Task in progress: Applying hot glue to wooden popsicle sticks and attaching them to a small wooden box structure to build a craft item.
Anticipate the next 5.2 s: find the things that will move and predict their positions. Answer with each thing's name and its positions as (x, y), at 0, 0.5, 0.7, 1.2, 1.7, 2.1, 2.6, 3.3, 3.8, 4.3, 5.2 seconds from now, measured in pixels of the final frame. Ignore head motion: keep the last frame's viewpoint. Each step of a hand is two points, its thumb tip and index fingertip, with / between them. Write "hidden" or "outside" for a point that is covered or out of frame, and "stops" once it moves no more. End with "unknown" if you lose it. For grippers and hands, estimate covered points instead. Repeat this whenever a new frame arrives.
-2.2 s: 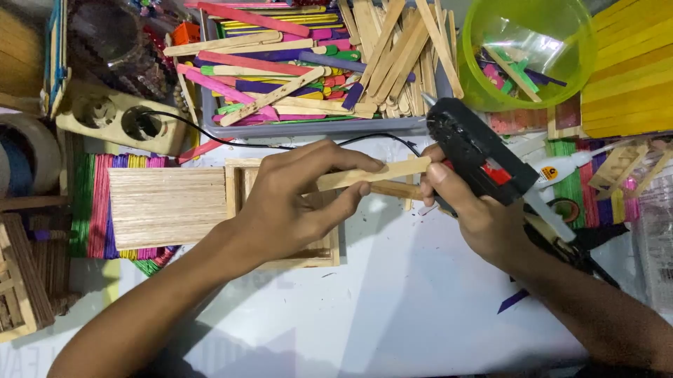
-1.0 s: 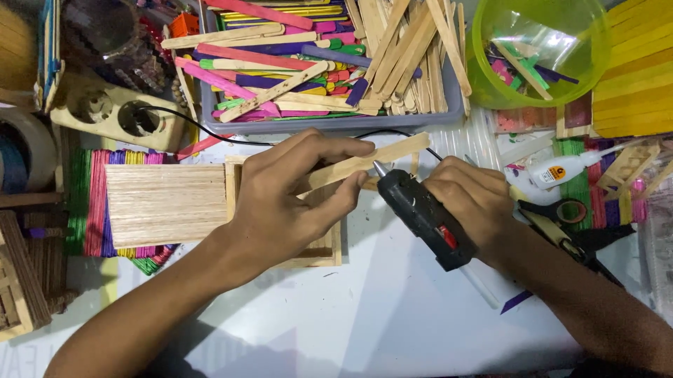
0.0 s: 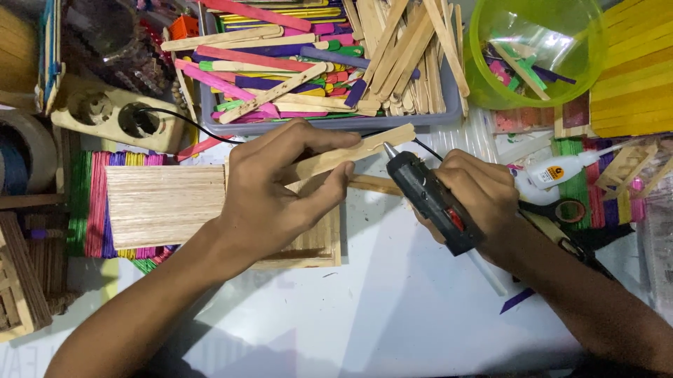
black hot glue gun: (433, 202) (437, 195) (429, 205) (436, 195) (444, 184) (439, 189) (423, 199) (409, 208) (406, 209) (408, 205) (419, 192)
left hand: (351, 162)/(350, 141) (347, 158)/(347, 137) (353, 164)/(353, 141) (349, 159)/(348, 136) (345, 155)/(342, 130) (349, 164)/(349, 135) (356, 166)/(354, 138) (357, 167)/(360, 143) (354, 174)/(362, 144) (346, 173)/(359, 141) (347, 164)/(353, 134)
right hand: (413, 194)/(433, 190) (420, 186)/(438, 189) (414, 190)/(433, 194) (418, 190)/(437, 187) (433, 173)/(448, 181) (417, 172)/(433, 166) (424, 170)/(423, 168) (413, 173)/(415, 176) (408, 174)/(410, 177) (412, 171)/(413, 170) (427, 161)/(425, 163)

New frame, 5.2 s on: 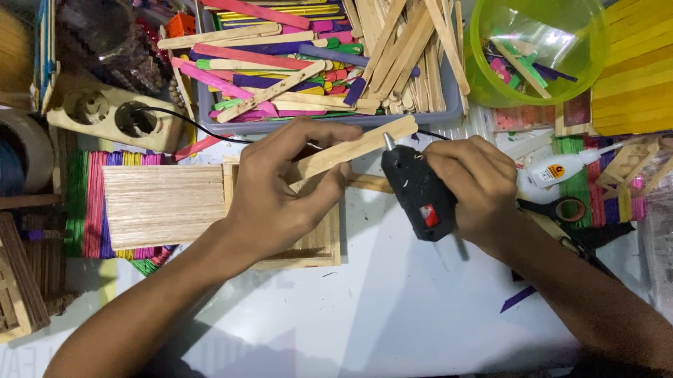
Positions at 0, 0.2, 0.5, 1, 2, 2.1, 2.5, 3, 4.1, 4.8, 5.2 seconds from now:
black hot glue gun: (420, 191) (428, 182) (431, 182) (423, 191) (410, 205) (412, 202) (418, 194) (456, 162) (460, 183) (444, 189) (431, 214)
right hand: (428, 160)/(426, 161) (436, 153)/(430, 153) (440, 154)/(435, 152) (427, 159)/(426, 161) (417, 173)/(411, 175) (413, 171)/(413, 170) (417, 169)/(417, 163) (427, 151)/(448, 148) (422, 178)/(420, 184) (425, 204)/(427, 171) (413, 215)/(421, 185)

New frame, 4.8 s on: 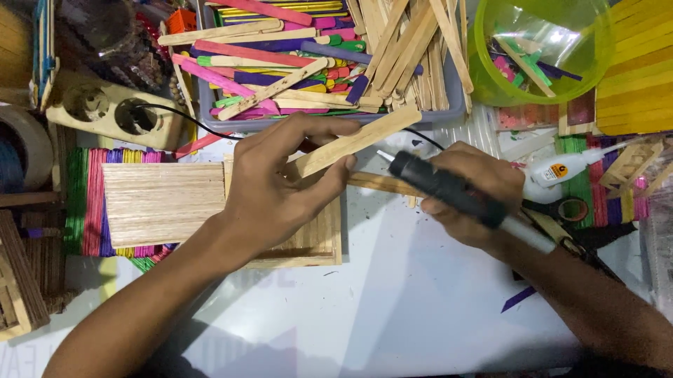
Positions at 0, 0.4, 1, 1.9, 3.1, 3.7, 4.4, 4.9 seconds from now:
black hot glue gun: (447, 189) (435, 215) (404, 241) (391, 309) (408, 326) stops
joined pair of plain popsicle sticks: (355, 142) (358, 138) (340, 119) (354, 145) (445, 152) (402, 149) (392, 147) (380, 149)
left hand: (353, 158)/(351, 127) (349, 155)/(350, 121) (331, 135)/(332, 100) (349, 154)/(352, 127) (341, 181)/(369, 140) (338, 167)/(359, 154) (341, 166)/(358, 154) (341, 148)/(324, 151)
right hand: (427, 204)/(429, 171) (415, 215)/(423, 185) (393, 214)/(395, 203) (423, 296)/(384, 279) (499, 159)/(503, 128) (447, 160)/(445, 136) (431, 148)/(446, 134) (451, 146)/(444, 122)

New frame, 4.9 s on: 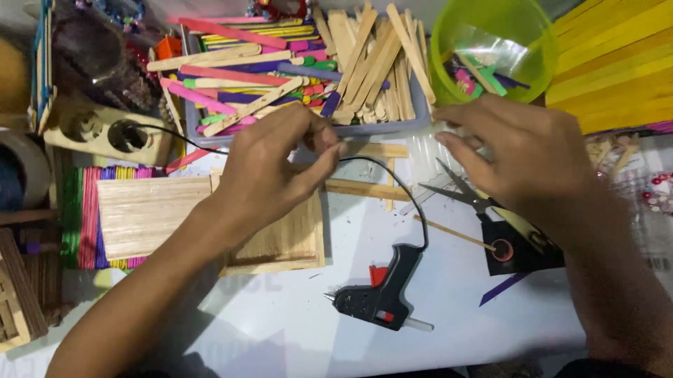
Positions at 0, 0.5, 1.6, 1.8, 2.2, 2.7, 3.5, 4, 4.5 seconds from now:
plain wooden popsicle stick: (356, 50) (365, 42) (379, 38) (383, 48) (420, 61) (424, 76) (416, 81) stops
plain wooden popsicle stick: (411, 53) (409, 42) (418, 29) (421, 41) (436, 53) (431, 68) (428, 96) (432, 90) (429, 88)
left hand: (341, 146)/(326, 148) (353, 97)/(336, 93) (335, 63)/(332, 61) (337, 70)/(334, 67) (396, 46)/(387, 42) (399, 48)/(379, 40) (430, 51)/outside (433, 48)/outside (440, 55)/outside
right hand: (444, 144)/(438, 122) (410, 74)/(415, 70) (428, 46)/(421, 35) (434, 45)/(426, 23) (447, 66)/(441, 38) (427, 95)/(436, 57) (411, 104)/(438, 91) (414, 102)/(435, 86) (412, 104)/(437, 82)

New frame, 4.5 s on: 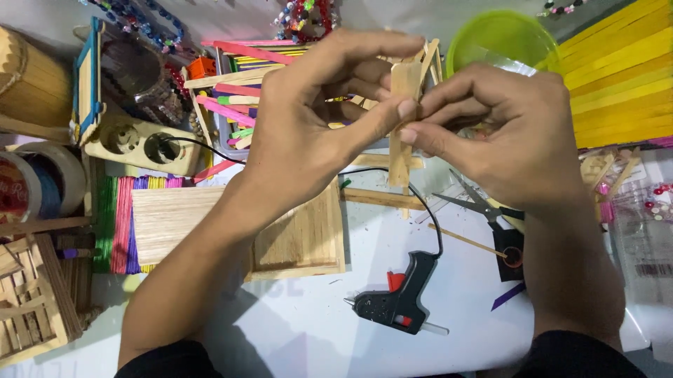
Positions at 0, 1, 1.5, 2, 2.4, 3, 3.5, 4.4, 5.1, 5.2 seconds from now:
plain wooden popsicle stick: (397, 125) (389, 91) (395, 88) (399, 97) (415, 147) (411, 141) (411, 131) stops
plain wooden popsicle stick: (408, 125) (400, 90) (406, 86) (410, 96) (423, 150) (419, 146) (419, 136) stops
left hand: (414, 100)/(414, 48) (403, 88)/(361, 2) (413, 101)/(385, 8) (416, 113)/outside (427, 170)/(424, 12) (429, 157)/(419, 14) (431, 140)/(416, 20) (433, 144)/(419, 22) (433, 150)/(418, 174) (432, 151)/(421, 173)
right hand: (397, 135)/(416, 117) (393, 146)/(418, 118) (399, 144)/(423, 112) (427, 120)/(434, 109) (438, 94)/(438, 112) (435, 80)/(442, 105) (445, 70)/(448, 94) (444, 80)/(446, 90) stops

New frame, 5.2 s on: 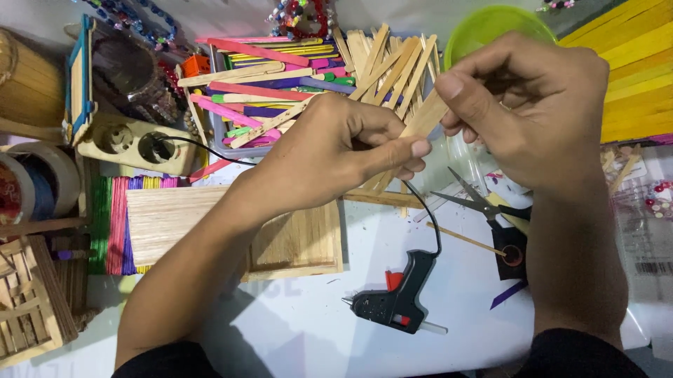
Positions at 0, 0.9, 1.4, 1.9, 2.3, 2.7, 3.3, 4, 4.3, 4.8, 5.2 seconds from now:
black hot glue gun: (392, 305) (392, 305) (392, 305) (392, 305) (392, 305) (392, 305) (392, 305) (385, 308) (387, 306) (460, 260) (424, 217)
plain wooden popsicle stick: (410, 130) (411, 126) (432, 106) (432, 104) (432, 103) (433, 99) (414, 80) (361, 157) (359, 162) (363, 167) (365, 162)
plain wooden popsicle stick: (419, 134) (419, 131) (441, 112) (439, 109) (439, 108) (440, 107) (423, 88) (368, 163) (366, 168) (370, 172) (372, 168)
left hand: (429, 150)/(418, 172) (428, 149)/(419, 140) (430, 131)/(435, 102) (429, 131)/(425, 95) (428, 130)/(428, 94) (426, 124)/(430, 88) (406, 112)/(401, 69) (352, 185)/(353, 154) (348, 188)/(351, 160) (355, 194)/(356, 167) (356, 193)/(357, 166)
right hand: (438, 73)/(447, 85) (442, 70)/(446, 88) (473, 39)/(474, 66) (469, 41)/(472, 65) (477, 36)/(477, 64) (532, 20)/(485, 48) (637, 60)/(601, 26) (414, 292)/(373, 286) (409, 281)/(379, 281) (447, 254)/(442, 233) (423, 201)/(420, 188)

